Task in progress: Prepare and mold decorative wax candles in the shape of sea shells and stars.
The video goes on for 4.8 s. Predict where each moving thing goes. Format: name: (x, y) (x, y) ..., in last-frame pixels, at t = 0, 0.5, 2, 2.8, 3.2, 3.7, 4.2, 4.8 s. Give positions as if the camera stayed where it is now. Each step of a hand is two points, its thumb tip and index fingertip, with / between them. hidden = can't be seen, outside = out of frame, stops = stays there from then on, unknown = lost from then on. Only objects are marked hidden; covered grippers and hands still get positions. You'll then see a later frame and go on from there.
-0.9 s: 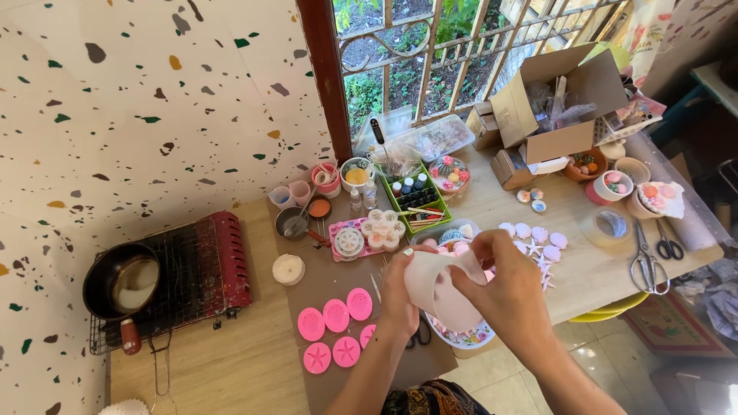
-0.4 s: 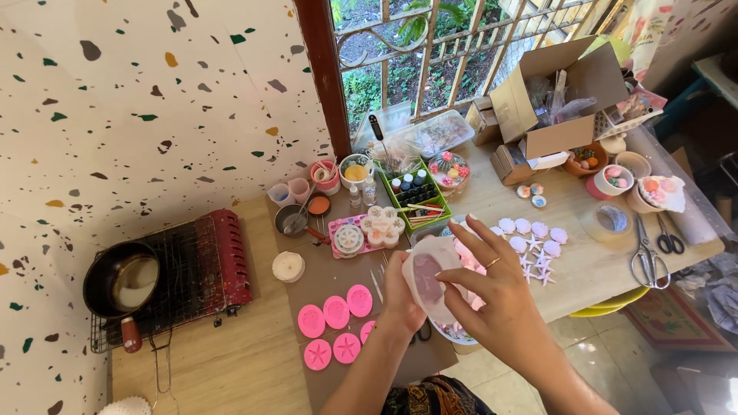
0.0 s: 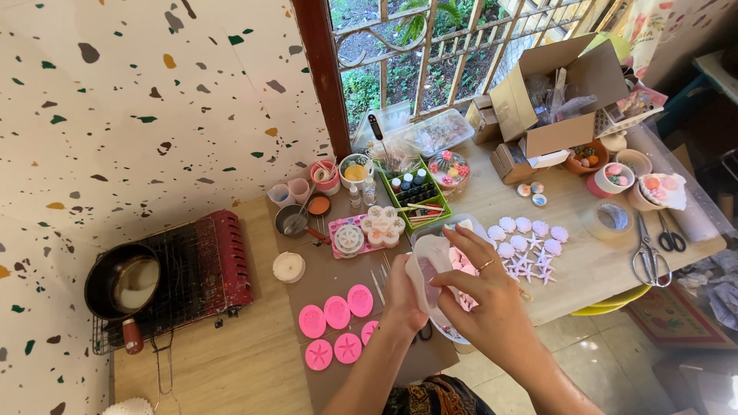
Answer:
translucent silicone cup: (432, 278) (432, 290) (422, 304) (427, 303) (416, 309) (433, 303) (411, 281) (377, 275)
left hand: (411, 255)/(435, 248) (410, 261)/(435, 260) (416, 261)/(431, 267) (419, 271)/(437, 279) (419, 275)/(431, 287) (406, 271)/(433, 281) (395, 278)/(422, 285) (348, 277)/(380, 272)
right hand: (443, 294)/(436, 283) (441, 302)/(435, 291) (435, 332)/(430, 268) (431, 327)/(429, 264) (424, 329)/(412, 270) (433, 337)/(423, 263) (412, 310)/(411, 251) (364, 297)/(385, 231)

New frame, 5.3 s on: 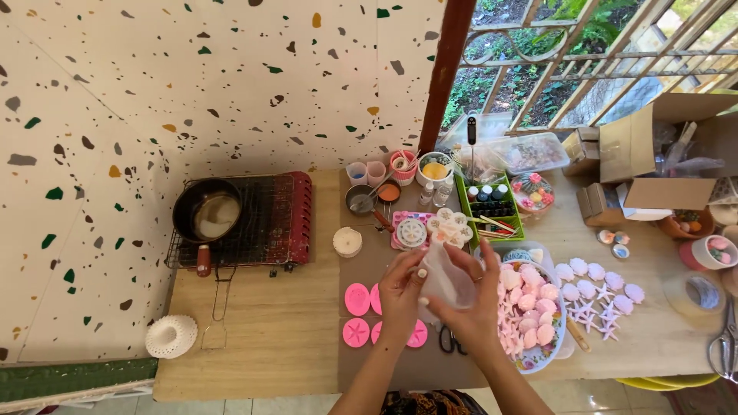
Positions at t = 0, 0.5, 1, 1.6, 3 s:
translucent silicone cup: (445, 279) (452, 287) (446, 284) (438, 280) (379, 258)
left hand: (426, 271)/(424, 252) (426, 267)/(432, 264) (437, 277)/(438, 231) (389, 240)/(434, 223) (349, 253)/(382, 247)
right hand: (430, 297)/(485, 240) (429, 311)/(488, 249) (444, 312)/(456, 244) (414, 318)/(461, 235) (382, 269)/(376, 228)

